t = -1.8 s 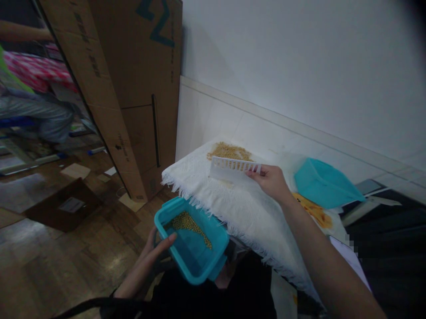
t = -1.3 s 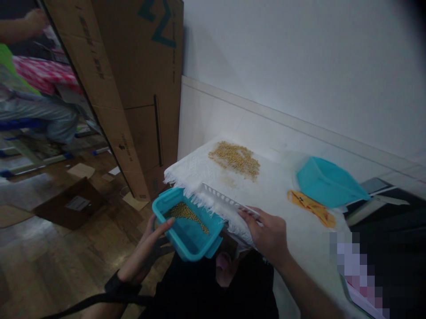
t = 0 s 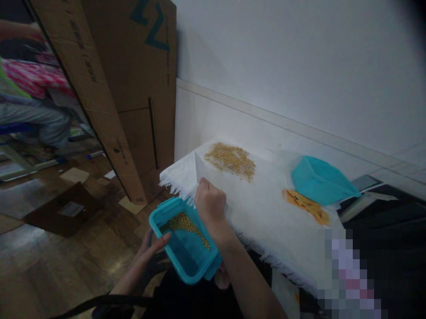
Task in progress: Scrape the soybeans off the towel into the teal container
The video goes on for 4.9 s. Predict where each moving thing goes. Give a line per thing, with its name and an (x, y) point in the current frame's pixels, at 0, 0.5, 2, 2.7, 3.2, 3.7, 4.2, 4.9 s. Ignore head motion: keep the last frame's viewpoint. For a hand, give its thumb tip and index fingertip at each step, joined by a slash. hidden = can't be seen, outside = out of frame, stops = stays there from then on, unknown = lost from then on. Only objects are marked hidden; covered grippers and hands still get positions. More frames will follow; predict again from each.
white slotted plastic scraper: (199, 170) (232, 178) (209, 168) (222, 183) (216, 168) (228, 160) (236, 179) (218, 171)
right hand: (206, 186)/(202, 184) (236, 188)/(232, 192) (213, 179)/(211, 181) (234, 183)/(234, 183) (222, 167)/(224, 166) (239, 160)/(241, 160) (241, 185)/(239, 191) (223, 179)/(220, 184)

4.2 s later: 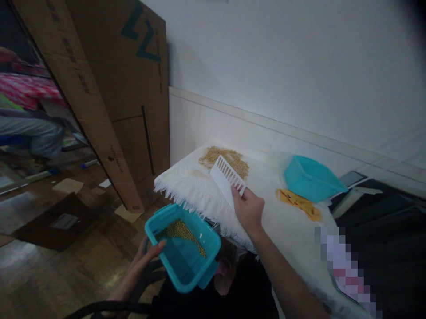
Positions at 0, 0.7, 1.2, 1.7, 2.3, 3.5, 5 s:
teal plastic container with side latches: (183, 247) (182, 248) (184, 250) (187, 250) (187, 250) (184, 249) (192, 254)
white slotted plastic scraper: (228, 181) (210, 174) (221, 171) (215, 176) (229, 177) (236, 176) (255, 176)
left hand: (167, 235)/(157, 229) (165, 235)/(155, 231) (170, 236)/(159, 231) (170, 238)/(161, 231) (171, 237)/(161, 230) (169, 239)/(158, 233) (181, 241)/(168, 233)
right hand: (232, 186)/(231, 192) (215, 182)/(213, 186) (226, 178)/(224, 187) (219, 183)/(218, 192) (234, 183)/(232, 191) (240, 183)/(238, 189) (266, 180)/(267, 185)

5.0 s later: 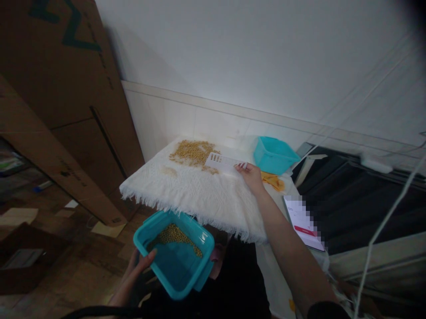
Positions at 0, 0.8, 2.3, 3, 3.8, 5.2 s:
teal plastic container with side latches: (174, 253) (175, 253) (178, 254) (183, 256) stops
white slotted plastic scraper: (225, 164) (223, 166) (220, 169) (233, 185) (229, 192) (229, 193)
left hand: (158, 244)/(147, 239) (157, 244)/(148, 238) (160, 246)/(149, 240) (165, 247)/(154, 240) stops
right hand: (235, 166)/(237, 170) (233, 169)/(234, 170) (229, 172)/(230, 172) (242, 197)/(242, 203) (238, 201)/(239, 200) (240, 201)/(241, 199)

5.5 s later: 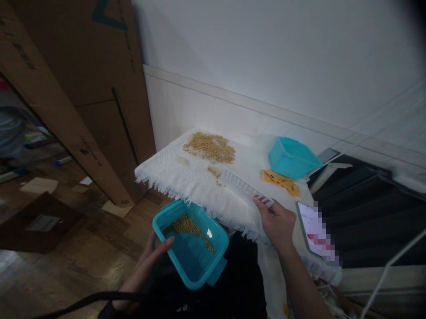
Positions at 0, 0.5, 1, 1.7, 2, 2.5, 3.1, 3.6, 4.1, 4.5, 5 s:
teal plastic container with side latches: (191, 244) (193, 243) (194, 240) (194, 238) (195, 238) (195, 238) (195, 237) (192, 234) (188, 230) (190, 229) (189, 235)
white slotted plastic scraper: (245, 191) (241, 189) (233, 192) (239, 184) (235, 181) (234, 181) (235, 186) (233, 190) (228, 197) (224, 207) (227, 173)
right hand: (257, 199)/(256, 198) (254, 198)/(252, 197) (248, 200)/(244, 198) (249, 195)/(248, 193) (245, 187)/(245, 187) (246, 189)/(246, 191) (246, 195)/(246, 196) (244, 199)/(243, 199) (240, 204)/(237, 202) (239, 212)/(234, 210) (235, 180)/(237, 187)

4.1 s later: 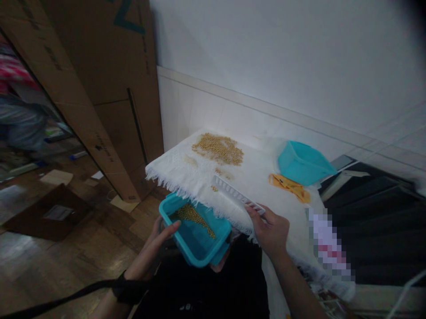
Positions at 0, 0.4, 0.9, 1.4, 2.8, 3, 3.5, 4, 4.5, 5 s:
teal plastic container with side latches: (195, 229) (196, 228) (195, 234) (195, 238) stops
white slotted plastic scraper: (237, 198) (233, 209) (236, 175) (235, 174) (232, 172) (233, 171) (243, 174) (245, 179) (244, 179) (242, 183)
left hand: (181, 218)/(172, 210) (182, 217)/(172, 210) (181, 222)/(170, 215) (179, 225)/(168, 217) stops
right hand: (249, 206)/(245, 204) (248, 215)/(242, 212) (245, 182)/(245, 189) (243, 182)/(243, 188) (242, 178)/(242, 186) (242, 178)/(242, 186) (251, 182)/(250, 188) (255, 187)/(254, 194) (254, 189)/(254, 197) (253, 193)/(251, 195)

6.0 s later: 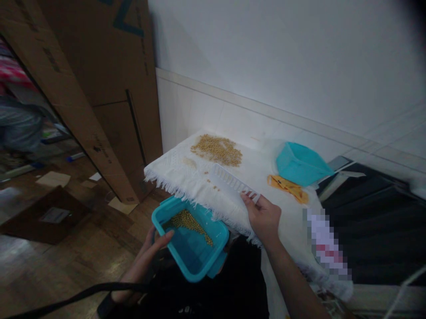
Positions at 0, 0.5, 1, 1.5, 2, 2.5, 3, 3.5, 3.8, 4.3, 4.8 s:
white slotted plastic scraper: (233, 185) (234, 186) (233, 188) (228, 203) (231, 196) (231, 196) (234, 193) (230, 195) (224, 211) (232, 181) (233, 180)
right hand: (243, 195)/(242, 201) (245, 195)/(243, 200) (243, 195)/(241, 196) (240, 207)/(237, 205) (244, 204)/(242, 205) (243, 203)/(241, 203) (246, 200)/(244, 200) (244, 202)/(243, 203) (238, 214)/(233, 213) (241, 188)/(242, 194) (243, 186)/(243, 187)

